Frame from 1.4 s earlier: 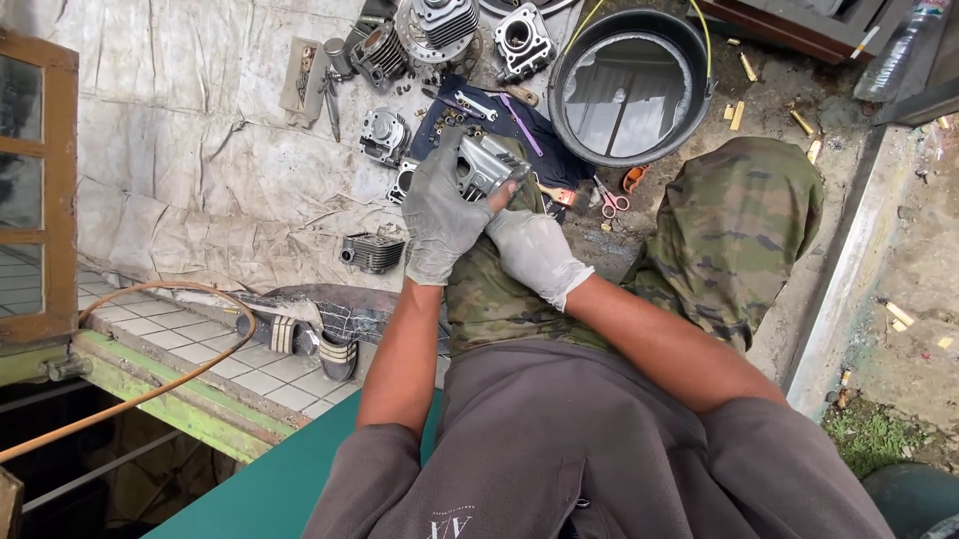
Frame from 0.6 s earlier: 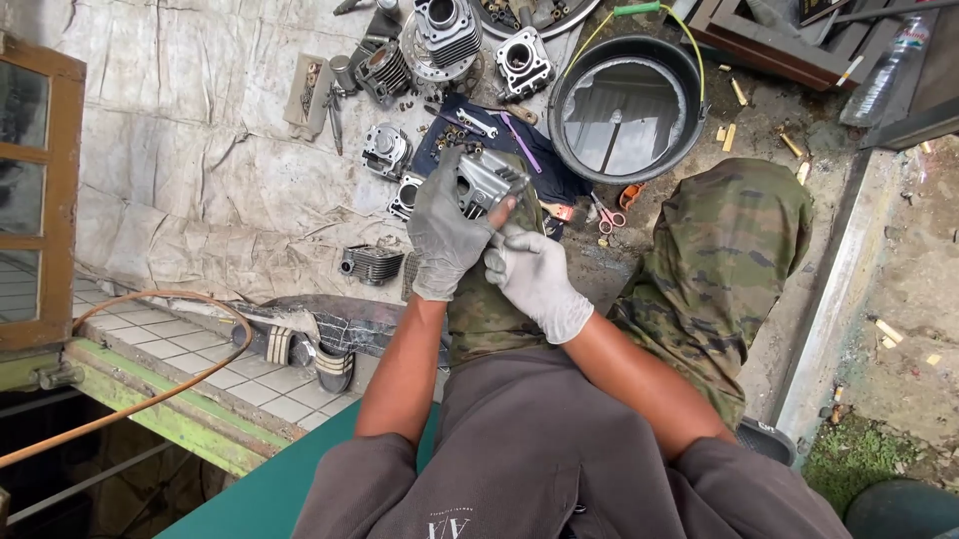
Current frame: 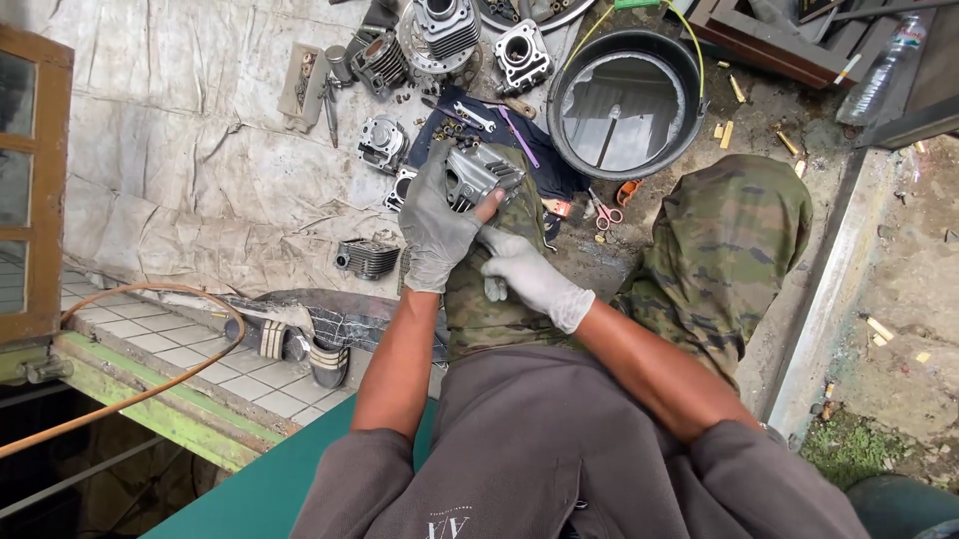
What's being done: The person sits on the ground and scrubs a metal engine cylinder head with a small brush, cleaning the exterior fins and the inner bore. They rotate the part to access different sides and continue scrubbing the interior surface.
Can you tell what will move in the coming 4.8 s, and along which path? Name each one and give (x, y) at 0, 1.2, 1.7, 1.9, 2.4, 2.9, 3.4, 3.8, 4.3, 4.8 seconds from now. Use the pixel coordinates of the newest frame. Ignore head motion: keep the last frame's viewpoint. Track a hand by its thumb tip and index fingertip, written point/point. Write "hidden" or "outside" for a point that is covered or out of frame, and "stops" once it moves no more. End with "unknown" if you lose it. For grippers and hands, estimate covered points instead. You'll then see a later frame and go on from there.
silver finned engine cylinder block: (479, 177) (587, 307) (554, 275) (514, 265) (488, 265) (484, 255) (492, 228) (488, 211) (465, 234) (475, 234)
folded dark gray sandpaper piece: hidden (708, 269) (624, 213) (610, 222) (535, 236) (513, 239) (495, 202) (504, 190) (517, 203) (518, 190)
left hand: (501, 189)/(457, 140) (510, 301)/(507, 225) (558, 328)/(486, 224) (533, 310)/(464, 240) (513, 295)/(456, 248) (509, 285)/(458, 230) (514, 247)/(485, 184) (511, 238)/(484, 180) (482, 275)/(394, 180) (492, 272)/(425, 224)
right hand: (478, 270)/(461, 223) (715, 302)/(679, 250) (632, 237)/(634, 227) (616, 241)/(611, 219) (554, 266)/(537, 241) (525, 269)/(508, 223) (514, 246)/(500, 218) (510, 217)/(506, 194) (518, 220)/(516, 204) (523, 209)/(508, 188)

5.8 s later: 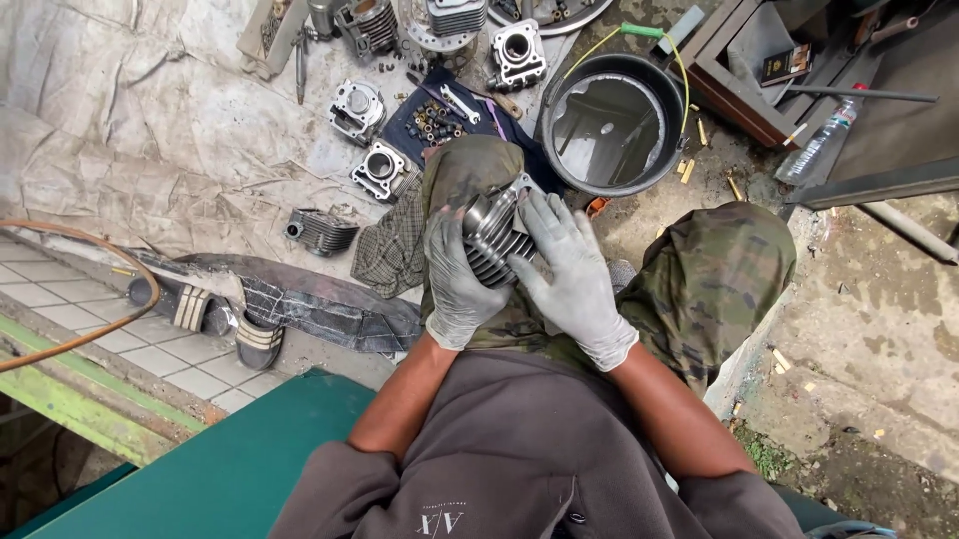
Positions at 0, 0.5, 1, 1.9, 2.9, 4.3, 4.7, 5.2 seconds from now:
silver finned engine cylinder block: (499, 234) (455, 216) (474, 231) (452, 230) (456, 229) (460, 232) (460, 233) (448, 232)
left hand: (511, 262)/(461, 213) (472, 251)/(413, 208) (499, 276)/(499, 244) (491, 271)/(428, 203) (493, 278)/(405, 194) (497, 266)/(459, 251) (497, 272)/(402, 213) (488, 285)/(373, 206)
right hand: (508, 261)/(523, 204) (478, 276)/(476, 223) (506, 271)/(516, 213) (493, 245)/(483, 204) (493, 245)/(488, 208) (502, 254)/(496, 211) (501, 273)/(503, 225) (494, 255)/(490, 206)

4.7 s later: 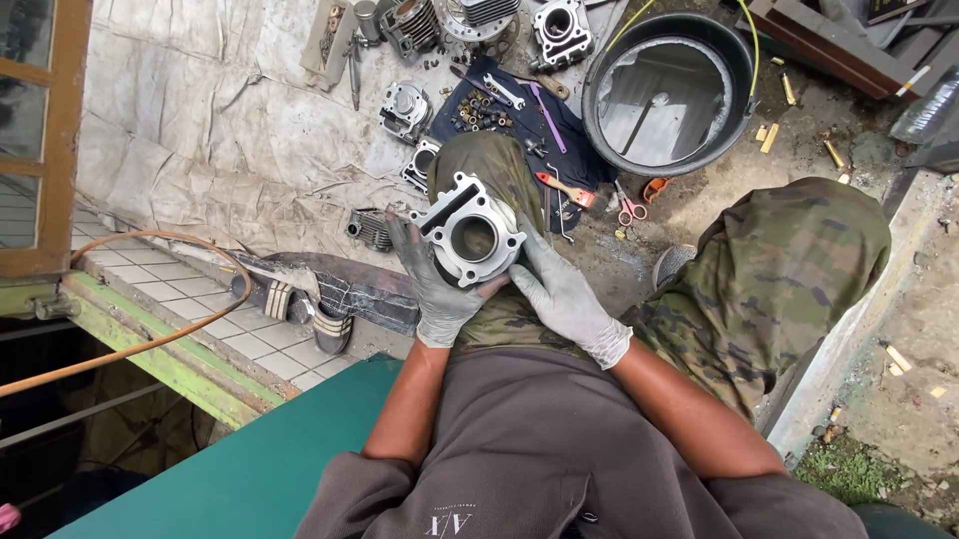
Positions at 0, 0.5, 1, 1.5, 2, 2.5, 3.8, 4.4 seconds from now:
left hand: (512, 269)/(407, 218) (508, 281)/(391, 211) (485, 282)/(397, 217) (487, 280)/(408, 214) (494, 274)/(411, 202) (487, 283)/(399, 212) (490, 288)/(427, 202) (488, 276)/(399, 207)
right hand: (512, 271)/(516, 220) (506, 253)/(501, 203) (510, 286)/(507, 235) (513, 275)/(507, 228) (512, 211)/(489, 188) (519, 244)/(506, 203) (525, 277)/(514, 239) (523, 235)/(511, 200)

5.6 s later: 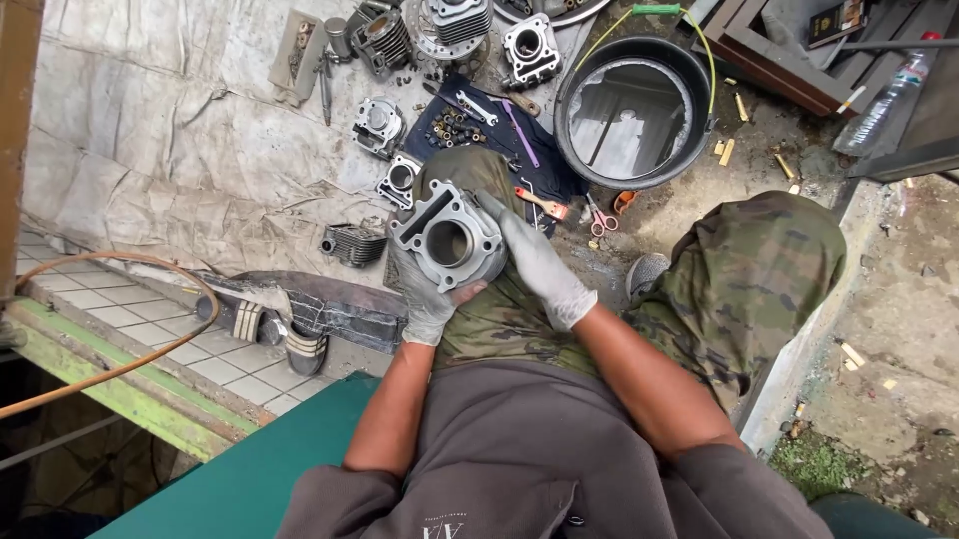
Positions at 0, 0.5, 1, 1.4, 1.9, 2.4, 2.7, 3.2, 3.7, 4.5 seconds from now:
folded dark gray sandpaper piece: hidden hidden hidden hidden hidden (453, 183) (496, 201) hidden hidden hidden
left hand: (483, 289)/(384, 223) (485, 294)/(401, 223) (477, 283)/(391, 225) (488, 279)/(404, 231) (457, 296)/(381, 202) (456, 281)/(388, 229) (452, 282)/(389, 186) (468, 281)/(394, 206) (472, 275)/(395, 211) (483, 266)/(396, 221)
right hand: (502, 216)/(479, 193) (515, 267)/(503, 221) (507, 302)/(501, 257) (503, 295)/(498, 248) (495, 235)/(488, 202) (457, 192)/(448, 180) (492, 222)/(487, 198) (504, 230)/(502, 183) (510, 271)/(507, 226) (512, 246)/(507, 205)

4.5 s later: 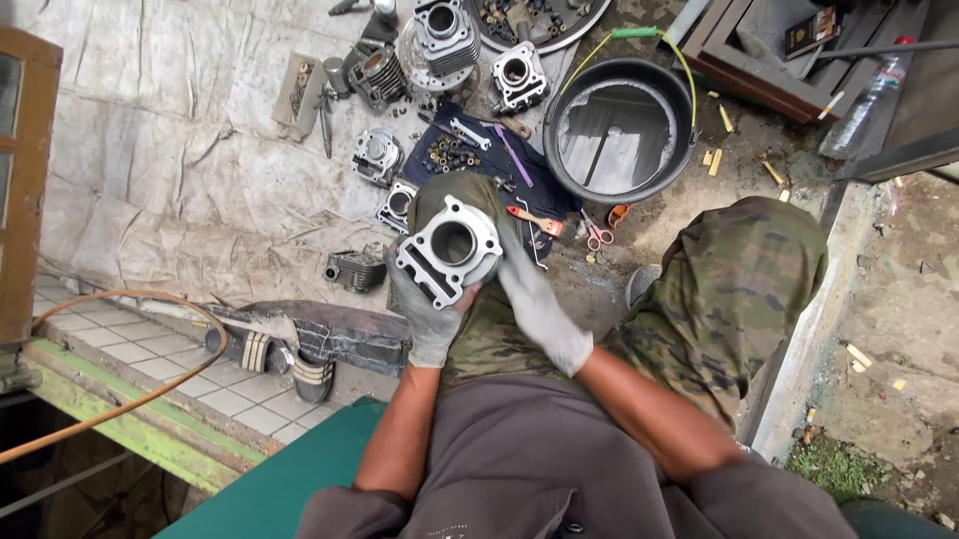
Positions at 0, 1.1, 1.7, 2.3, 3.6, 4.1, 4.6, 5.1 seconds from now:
silver finned engine cylinder block: (450, 250) (446, 246) (438, 244) (443, 251) (447, 235) stops
folded dark gray sandpaper piece: hidden hidden hidden hidden (499, 215) (500, 204) (490, 233) (499, 201)
left hand: (478, 285)/(393, 246) (480, 278)/(392, 243) (469, 273)/(381, 245) (463, 317)/(387, 234) (492, 266)/(406, 243) stops
right hand: (504, 264)/(498, 225) (499, 240)/(486, 203) (499, 285)/(489, 244) (488, 226)/(474, 202) (502, 230)/(496, 212) (517, 231)/(500, 208) (507, 260)/(481, 243) (511, 227)/(484, 208)

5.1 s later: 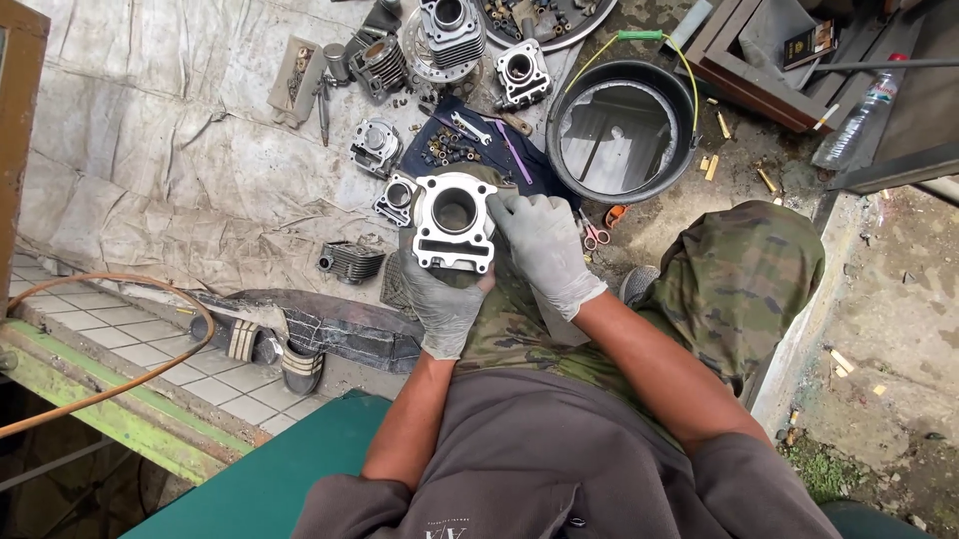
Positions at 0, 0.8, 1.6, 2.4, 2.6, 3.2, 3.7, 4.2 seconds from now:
folded dark gray sandpaper piece: (503, 196) (494, 206) (504, 209) (499, 220) (502, 208) (509, 206) (520, 214) (521, 214)
right hand: (515, 223)/(489, 202) (504, 224)/(481, 210) (522, 233)/(496, 215) (526, 274)/(491, 224) (502, 239)/(487, 226) (488, 211)/(525, 180) (501, 219)/(554, 187) (497, 231)/(549, 186)

